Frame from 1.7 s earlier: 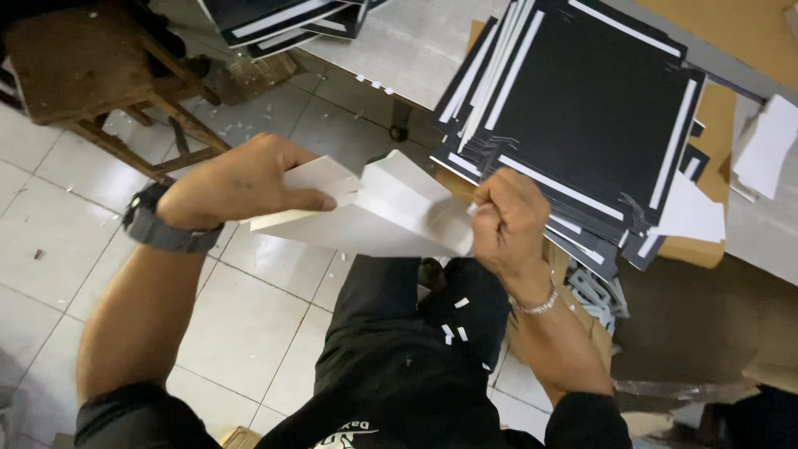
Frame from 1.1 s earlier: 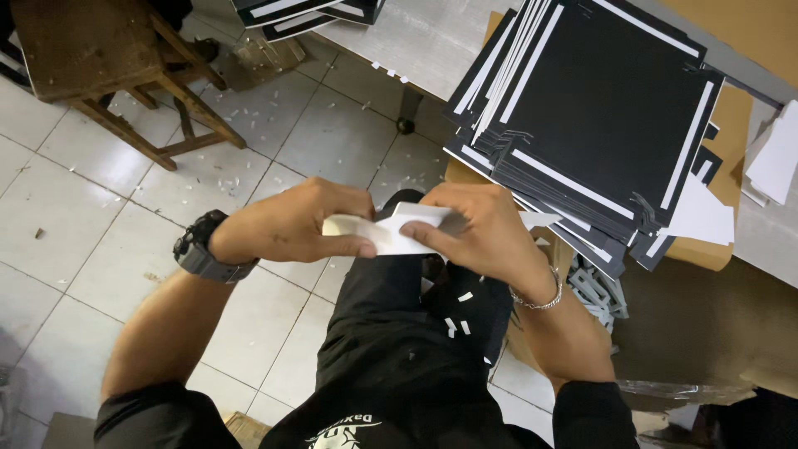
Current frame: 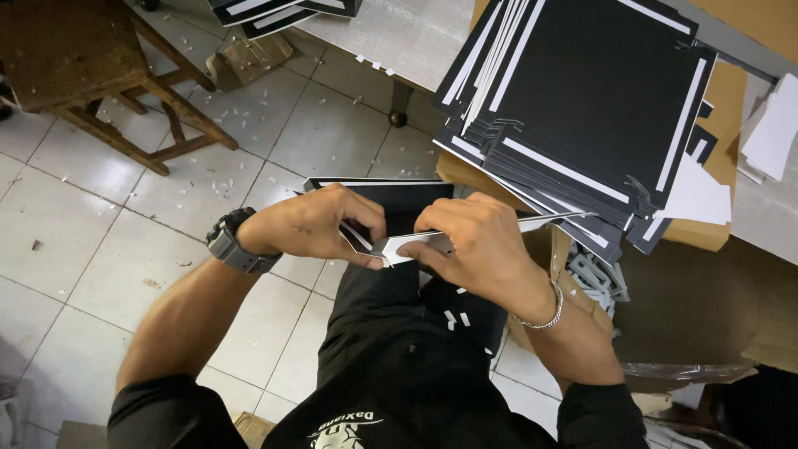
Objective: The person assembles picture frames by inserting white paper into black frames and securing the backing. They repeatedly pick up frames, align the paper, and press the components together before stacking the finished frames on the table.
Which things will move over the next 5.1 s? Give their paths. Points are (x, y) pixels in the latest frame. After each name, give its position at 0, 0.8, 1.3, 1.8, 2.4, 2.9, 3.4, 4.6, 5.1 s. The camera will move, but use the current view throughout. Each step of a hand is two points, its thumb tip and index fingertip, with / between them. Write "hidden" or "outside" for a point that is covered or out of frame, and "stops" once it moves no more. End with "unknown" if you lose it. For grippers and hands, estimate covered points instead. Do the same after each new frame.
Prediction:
black and white folding cardboard frame: (401, 224) (415, 228) (366, 175) (351, 233) (357, 251) (366, 223) (394, 212) (395, 213) (394, 225)
left hand: (387, 269)/(371, 257) (387, 236)/(376, 233) (278, 168)/(276, 162) (393, 214)/(390, 177) (398, 191)/(391, 194) (383, 189)/(398, 175) (407, 218)/(424, 211) (414, 248)/(427, 246) (426, 241)/(418, 243)
right hand: (403, 248)/(421, 239) (395, 231)/(411, 224) (470, 186)/(479, 156) (427, 198)/(434, 170) (433, 194)/(437, 196) (470, 224)/(475, 242) (436, 232)/(451, 232) (436, 269)/(450, 261) (439, 260)/(447, 255)

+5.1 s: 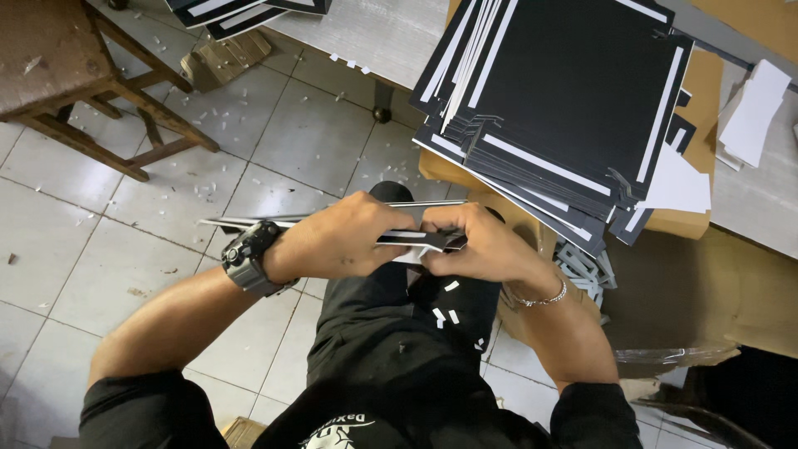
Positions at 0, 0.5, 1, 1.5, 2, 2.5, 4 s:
black and white folding cardboard frame: (374, 229) (380, 230) (390, 222) (385, 227) (362, 231) (364, 235) (419, 239)
left hand: (407, 245)/(399, 247) (401, 243)/(397, 239) (371, 221)/(357, 230) (181, 125)/(319, 194) (405, 200)/(381, 184) (410, 210)/(385, 194) (387, 262)/(381, 255)
right hand: (422, 262)/(430, 257) (420, 243)/(419, 245) (476, 208)/(475, 182) (464, 198)/(478, 173) (433, 201)/(436, 192) (411, 197)/(411, 200) (412, 247)/(436, 227)

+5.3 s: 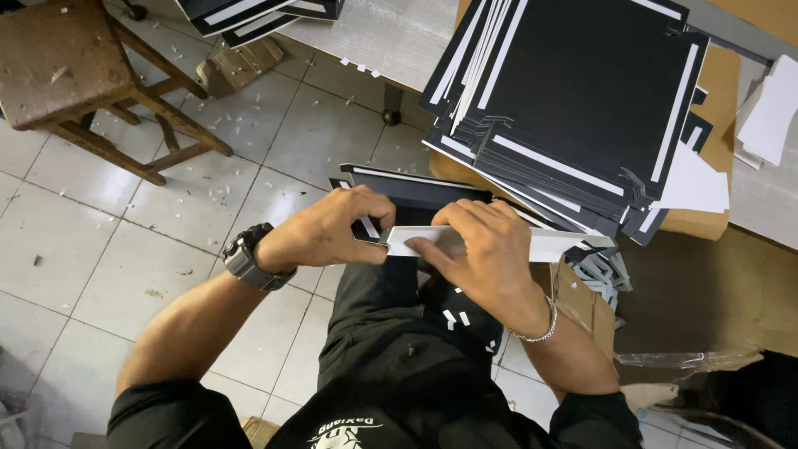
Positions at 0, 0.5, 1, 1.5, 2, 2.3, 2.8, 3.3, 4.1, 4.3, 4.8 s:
black and white folding cardboard frame: (436, 227) (433, 214) (395, 245) (391, 257) (397, 242) (381, 222) (413, 227) (418, 214) (413, 235) (413, 237) (419, 226)
left hand: (388, 255)/(382, 240) (392, 228)/(380, 215) (409, 204)/(423, 190) (428, 192)/(433, 182) (433, 189)/(441, 174) (379, 181)/(392, 160) (417, 207)/(427, 180) (421, 199)/(432, 183) (451, 199)/(466, 169) (409, 181)/(446, 179) (444, 215)/(460, 190)
right hand: (411, 244)/(436, 235) (407, 216)/(432, 203) (454, 187)/(473, 152) (457, 181)/(464, 192) (478, 162)/(479, 169) (504, 248)/(500, 250) (457, 193)/(444, 181) (472, 193)/(453, 194) (462, 184)/(466, 179) (468, 209)/(459, 175) (468, 211)/(469, 186)

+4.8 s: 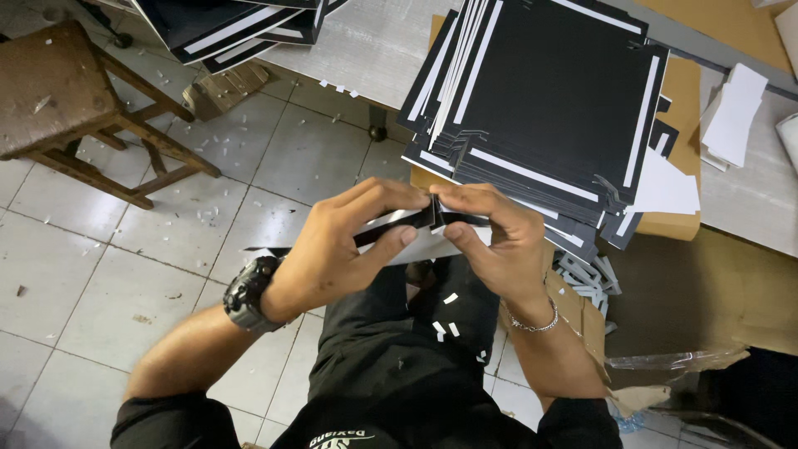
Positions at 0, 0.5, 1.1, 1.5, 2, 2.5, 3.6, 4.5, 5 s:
black and white folding cardboard frame: (393, 239) (388, 240) (381, 240) (370, 235) (366, 228) (373, 205) (388, 248) (391, 252) (412, 238)
left hand: (415, 228)/(429, 203) (424, 238)/(434, 216) (428, 241)/(441, 218) (420, 234)/(434, 221) (413, 193)/(417, 205) (246, 131)/(244, 122) (436, 200)/(428, 160) (395, 196)/(416, 171) (400, 184)/(421, 159)
right hand: (440, 223)/(440, 199) (443, 228)/(445, 204) (445, 233)/(449, 208) (438, 229)/(444, 205) (417, 216)/(428, 196) (470, 226)/(527, 161) (438, 180)/(436, 174) (447, 189)/(453, 193) (421, 184)/(431, 162)

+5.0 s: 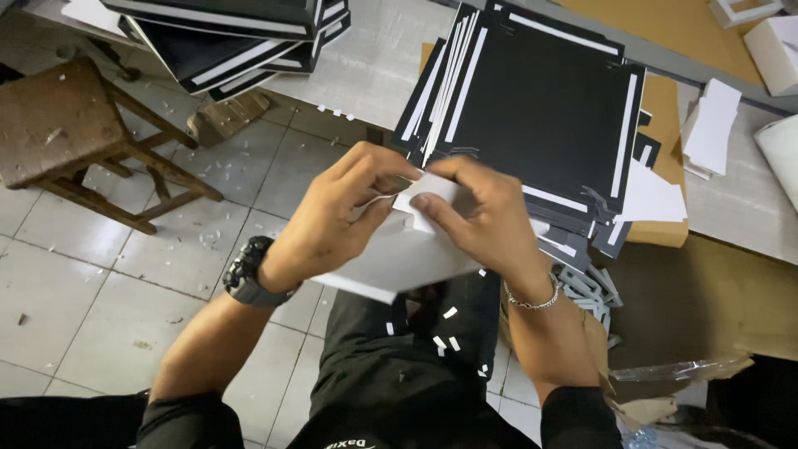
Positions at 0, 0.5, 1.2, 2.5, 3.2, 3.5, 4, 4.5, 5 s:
black and white folding cardboard frame: (405, 247) (411, 250) (428, 236) (408, 252) (399, 254) (399, 255) (394, 256) (393, 263) (372, 280)
left hand: (392, 196)/(411, 172) (401, 201)/(392, 202) (412, 240)/(402, 201) (421, 242)/(416, 222) (420, 251)/(410, 236) (418, 252)/(411, 234) (414, 256)/(413, 237) (413, 259)/(412, 239) (403, 249)/(395, 232)
right hand: (412, 196)/(421, 175) (416, 192)/(430, 196) (427, 197)/(436, 201) (456, 234)/(422, 207) (430, 240)/(421, 222) (427, 245)/(417, 224) (423, 248)/(413, 226) (419, 253)/(410, 230) (396, 244)/(392, 227)

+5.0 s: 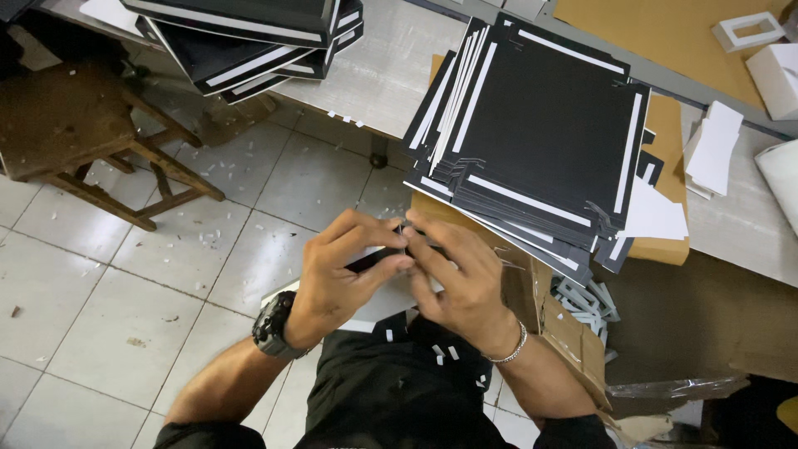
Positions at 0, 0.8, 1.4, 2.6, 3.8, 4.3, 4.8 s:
black and white folding cardboard frame: (380, 287) (351, 271) (385, 260) (374, 293) (382, 253) (378, 250) (383, 272)
left hand: (411, 257)/(404, 240) (321, 211)/(325, 206) (300, 203)/(296, 178) (382, 212)/(399, 183) (384, 209)/(402, 192) (389, 222)/(404, 197) (390, 249)/(401, 210)
right hand: (405, 252)/(402, 235) (379, 226)/(398, 188) (410, 199)/(411, 177) (401, 184)/(405, 193) (418, 206)/(408, 199) (410, 218)/(412, 203) (411, 238)/(412, 214)

